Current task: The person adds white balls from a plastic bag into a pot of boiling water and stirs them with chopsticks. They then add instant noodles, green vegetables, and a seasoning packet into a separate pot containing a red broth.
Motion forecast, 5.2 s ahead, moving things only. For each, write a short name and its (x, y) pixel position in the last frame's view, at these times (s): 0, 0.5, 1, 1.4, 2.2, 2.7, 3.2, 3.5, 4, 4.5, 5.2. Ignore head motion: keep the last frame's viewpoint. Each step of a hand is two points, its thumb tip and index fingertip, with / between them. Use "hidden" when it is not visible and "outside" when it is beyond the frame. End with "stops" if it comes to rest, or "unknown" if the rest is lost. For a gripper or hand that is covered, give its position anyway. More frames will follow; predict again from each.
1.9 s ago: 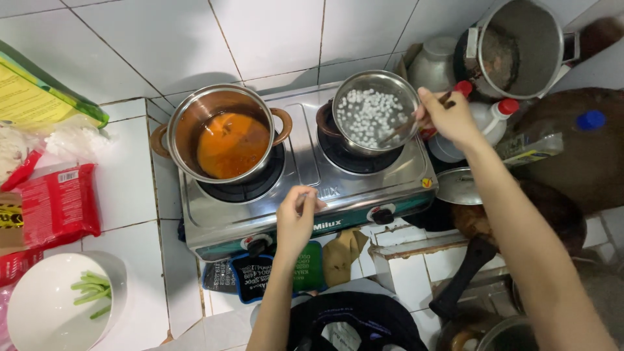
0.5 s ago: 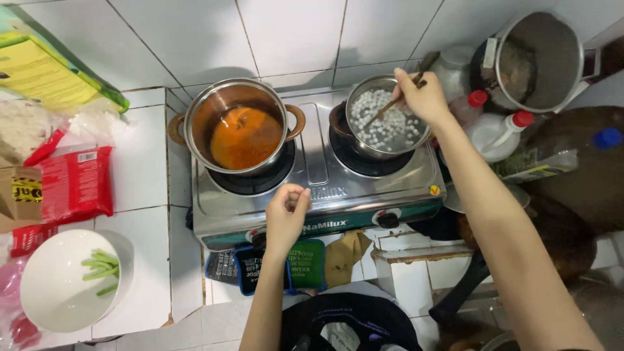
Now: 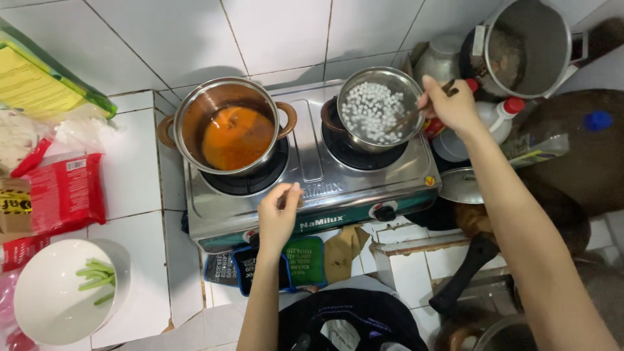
brown wooden chopsticks: (414, 113) (392, 91) (413, 121) (386, 94) (389, 109) (413, 102) (386, 102) (402, 88) (395, 119) (406, 91) (382, 96)
left hand: (297, 187)/(300, 193) (316, 196)/(317, 198) (313, 190)/(315, 205) (321, 190)/(321, 208) (324, 190)/(319, 191) (317, 195)/(313, 198) (323, 194)/(319, 196) (318, 197)/(317, 199) (315, 188)/(320, 205) (311, 198)/(313, 209) (322, 199)/(324, 211)
right hand: (426, 77)/(422, 102) (397, 52)/(396, 80) (422, 87)/(419, 112) (390, 56)/(390, 85) (392, 76)/(389, 101) (426, 60)/(420, 91) (390, 65)/(388, 97) (414, 43)/(408, 75) (404, 81)/(398, 110) (419, 50)/(410, 81) (383, 62)/(380, 91)

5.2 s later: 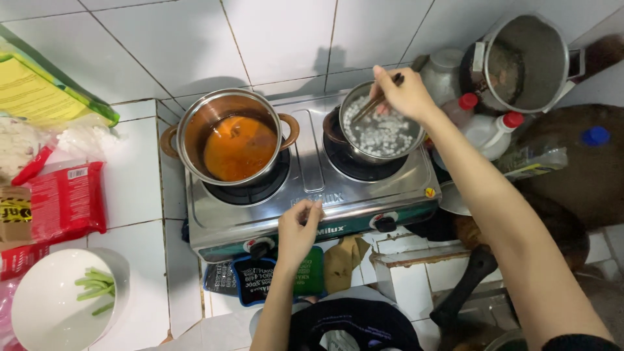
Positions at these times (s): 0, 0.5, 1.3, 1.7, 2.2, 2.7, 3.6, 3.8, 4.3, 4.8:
brown wooden chopsticks: (375, 100) (419, 117) (394, 106) (416, 134) (374, 106) (428, 118) (416, 105) (423, 123) (377, 134) (424, 119)
left hand: (319, 203)/(321, 215) (319, 204)/(322, 214) (313, 209)/(316, 219) (325, 207)/(325, 217) (312, 208)/(315, 220) (324, 205)/(325, 216) (319, 205)/(322, 217) (327, 205)/(329, 216) (324, 209)/(326, 221) (385, 233)/(383, 238)
right hand: (375, 67)/(374, 96) (418, 100)/(417, 112) (395, 85)/(382, 83) (419, 115)/(404, 109) (370, 86)/(357, 85) (426, 107)/(412, 106) (409, 94)/(401, 100) (425, 117)/(417, 116) (377, 126)/(376, 127) (426, 109)/(425, 115)

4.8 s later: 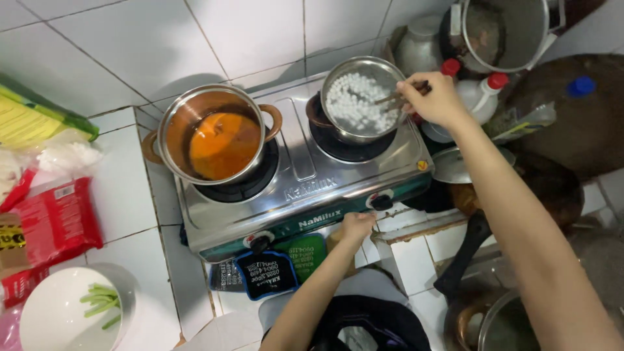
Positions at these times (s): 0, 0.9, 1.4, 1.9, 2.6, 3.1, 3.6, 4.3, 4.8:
brown wooden chopsticks: (398, 96) (393, 89) (372, 88) (380, 101) (378, 59) (369, 91) (386, 82) (362, 83) (361, 97)
left hand: (375, 216)/(374, 221) (382, 199)/(375, 210) (382, 200)/(371, 207) (380, 206)/(367, 209) (360, 204)/(354, 208) (387, 199)/(380, 208) stops
right hand: (399, 85)/(399, 91) (395, 70)/(392, 81) (370, 75)/(368, 81) (378, 84)/(379, 96) (373, 42)/(376, 58) (368, 71)/(370, 88) (386, 60)/(384, 76) (362, 59)/(364, 74) (354, 71)/(358, 92)

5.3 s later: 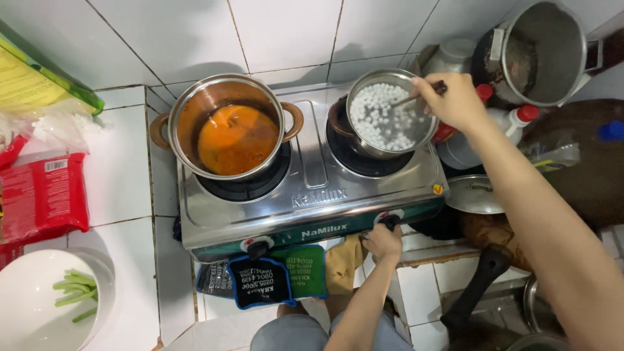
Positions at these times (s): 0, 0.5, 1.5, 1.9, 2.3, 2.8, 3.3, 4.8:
brown wooden chopsticks: (415, 98) (393, 107) (390, 99) (433, 87) (428, 140) (414, 107) (363, 127) (399, 107)
left hand: (399, 226)/(390, 233) (403, 229)/(388, 234) (356, 215)/(354, 215) (348, 206)/(347, 207) (351, 205)/(352, 207) (321, 205)/(324, 209) (268, 229)/(270, 226) (316, 228)/(316, 224)
right hand: (413, 81)/(414, 94) (388, 82)/(390, 101) (387, 76)/(389, 95) (437, 62)/(434, 79) (433, 122)/(426, 133) (418, 86)/(418, 97) (365, 106)/(367, 117) (415, 82)/(405, 94)

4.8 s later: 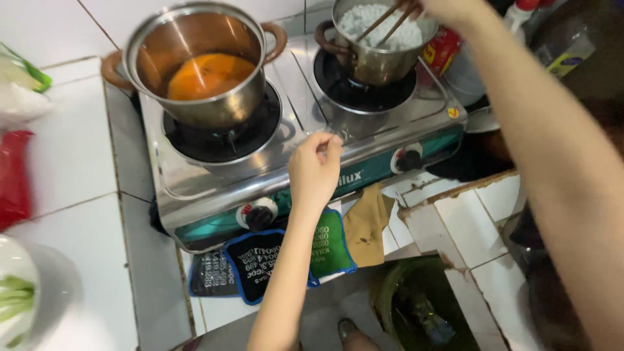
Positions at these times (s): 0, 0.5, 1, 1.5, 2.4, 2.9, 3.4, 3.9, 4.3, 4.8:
brown wooden chopsticks: (390, 20) (419, 16) outside outside outside outside (405, 1) outside (399, 1) outside
left hand: (337, 140)/(336, 142) (353, 110)/(352, 114) (356, 94)/(356, 103) (347, 103)/(349, 111) (361, 122)/(365, 128) (355, 123)/(356, 128) (360, 95)/(352, 106) (340, 97)/(345, 126) (343, 107)/(349, 125) (343, 125)/(337, 133)
right hand: outside/(393, 3) outside/(415, 7) outside outside outside outside outside outside outside outside

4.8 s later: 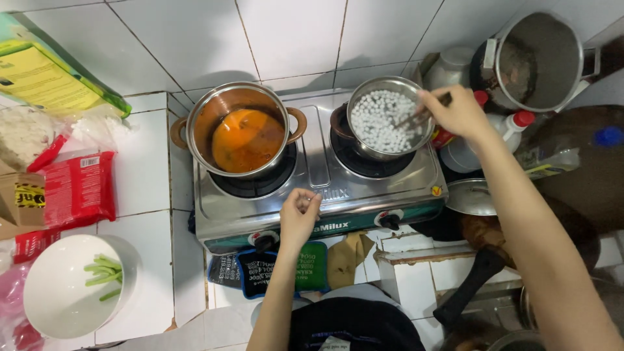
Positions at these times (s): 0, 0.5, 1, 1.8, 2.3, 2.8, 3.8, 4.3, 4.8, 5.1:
brown wooden chopsticks: (420, 114) (387, 105) (427, 129) (417, 104) (390, 122) (418, 118) (421, 121) (384, 107) (416, 127) (403, 137)
left hand: (319, 196)/(315, 198) (328, 196)/(326, 198) (327, 195)/(324, 197) (325, 196)/(324, 198) (328, 193)/(326, 196) (326, 196)/(325, 199) (325, 197)/(325, 199) (328, 198)/(328, 201) stops
right hand: (417, 95)/(418, 110) (384, 84)/(387, 98) (427, 110)/(424, 124) (417, 86)/(418, 101) (390, 100)/(392, 113) (419, 104)/(419, 114) (420, 102)/(420, 114) (384, 81)/(386, 97) (417, 110)/(416, 123) (402, 118)/(401, 130)

